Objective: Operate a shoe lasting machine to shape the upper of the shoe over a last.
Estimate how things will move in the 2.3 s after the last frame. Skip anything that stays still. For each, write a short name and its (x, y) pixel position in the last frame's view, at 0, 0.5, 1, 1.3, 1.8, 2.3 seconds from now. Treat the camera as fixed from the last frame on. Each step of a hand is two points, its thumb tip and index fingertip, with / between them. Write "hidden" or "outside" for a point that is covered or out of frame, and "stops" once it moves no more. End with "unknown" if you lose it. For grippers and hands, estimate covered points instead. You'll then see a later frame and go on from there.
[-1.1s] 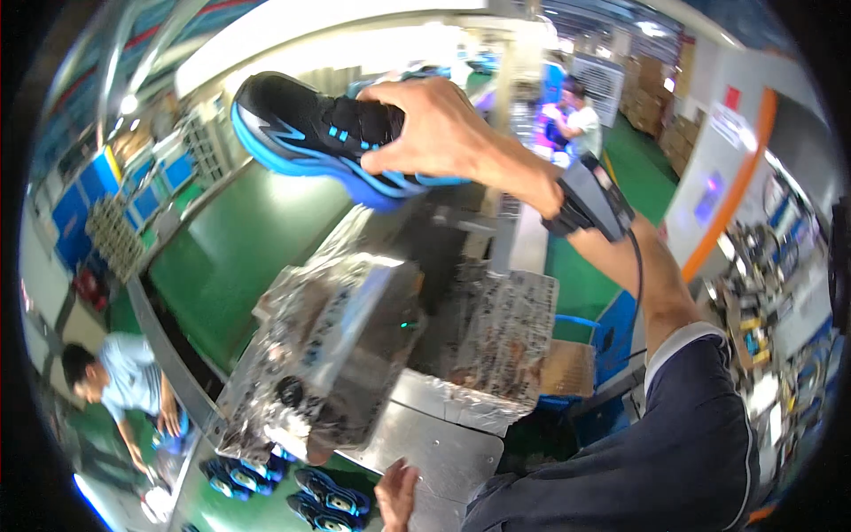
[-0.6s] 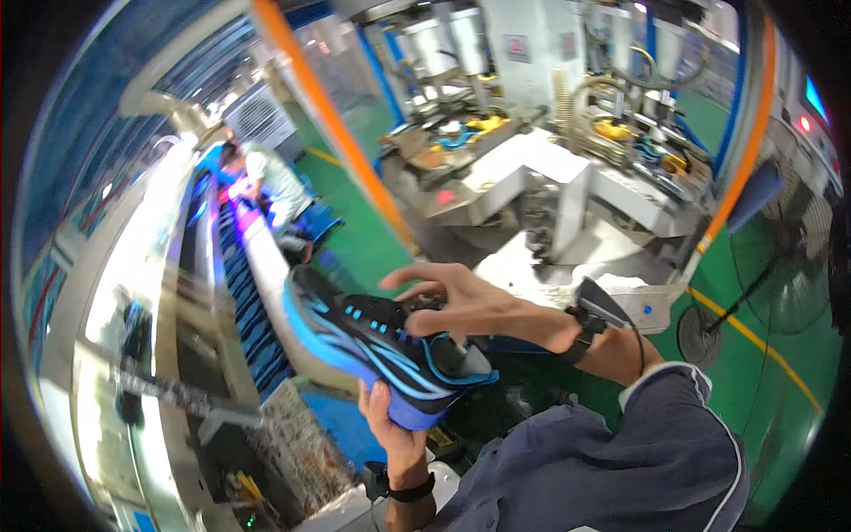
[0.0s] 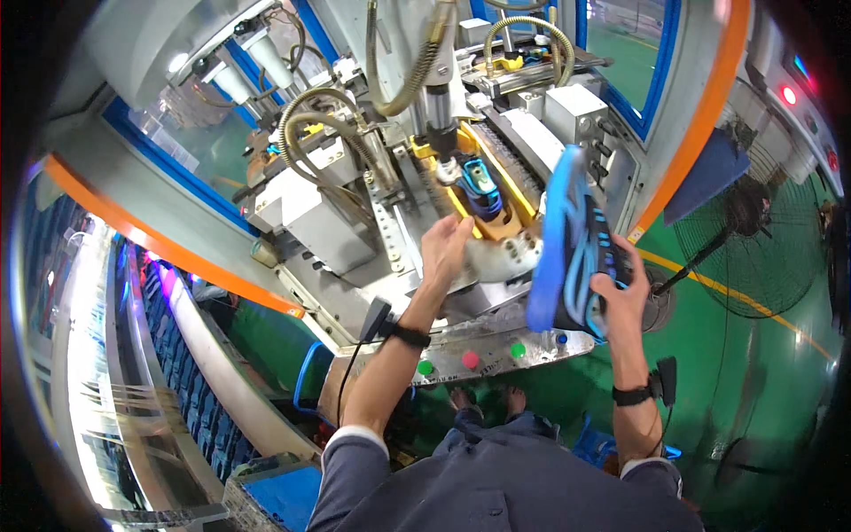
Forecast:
black and blue sneaker: (574, 253) (590, 173) (422, 193) (410, 208) (385, 243) (385, 243)
black and blue sneaker: (480, 189) (447, 178) (321, 323) (301, 426) (386, 515) outside
left hand: (468, 221)/(456, 221) (446, 191)/(438, 196) (311, 384)/(314, 376) (315, 474)/(314, 470) (406, 531)/(410, 524) outside
right hand: (592, 275)/(611, 238) (617, 189)/(635, 168) (426, 176)/(438, 163) (417, 195)/(416, 173) (414, 343)/(404, 341) (357, 330)/(354, 324)

